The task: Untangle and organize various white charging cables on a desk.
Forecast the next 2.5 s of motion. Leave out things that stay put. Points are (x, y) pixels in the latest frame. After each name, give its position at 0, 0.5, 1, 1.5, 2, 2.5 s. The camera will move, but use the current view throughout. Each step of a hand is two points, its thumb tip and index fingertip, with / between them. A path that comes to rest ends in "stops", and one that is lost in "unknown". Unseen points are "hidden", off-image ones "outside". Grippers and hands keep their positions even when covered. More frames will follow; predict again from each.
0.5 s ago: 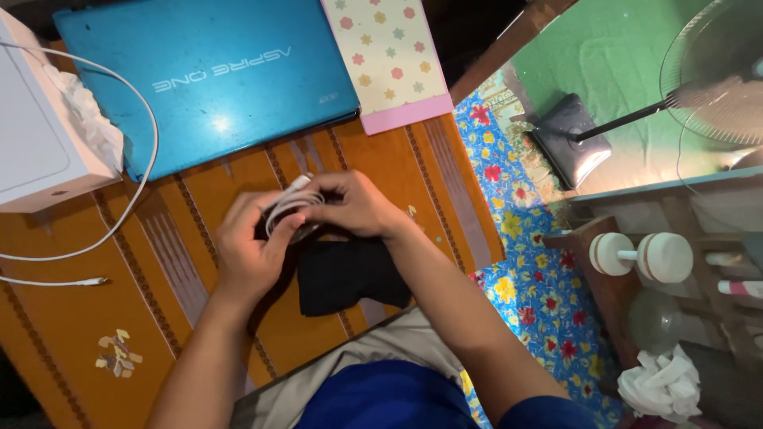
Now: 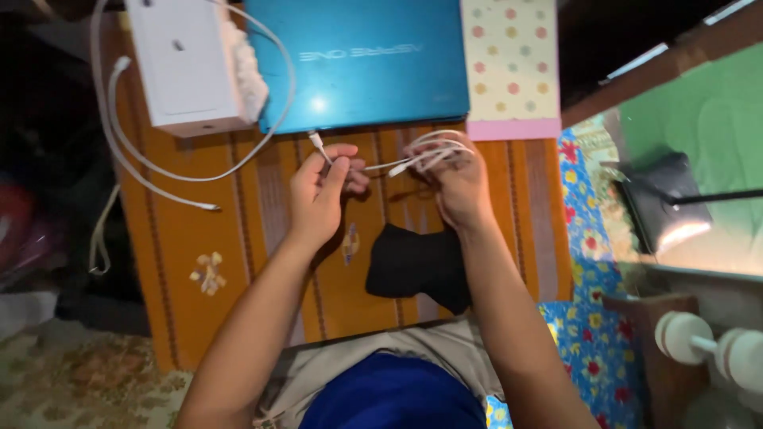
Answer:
coiled white charging cable: (423, 154) (410, 166) (426, 165) (398, 168) (440, 153) (396, 184)
left hand: (341, 161)/(351, 146) (356, 179)/(329, 122) (374, 204)/(385, 193) (366, 188)/(368, 175) (259, 139)/(274, 138) (337, 181)/(357, 161)
right hand: (425, 155)/(427, 144) (425, 153)/(429, 140) (442, 145)/(449, 139) (403, 171)/(416, 141) (482, 124)/(461, 125) (398, 163)/(400, 151)

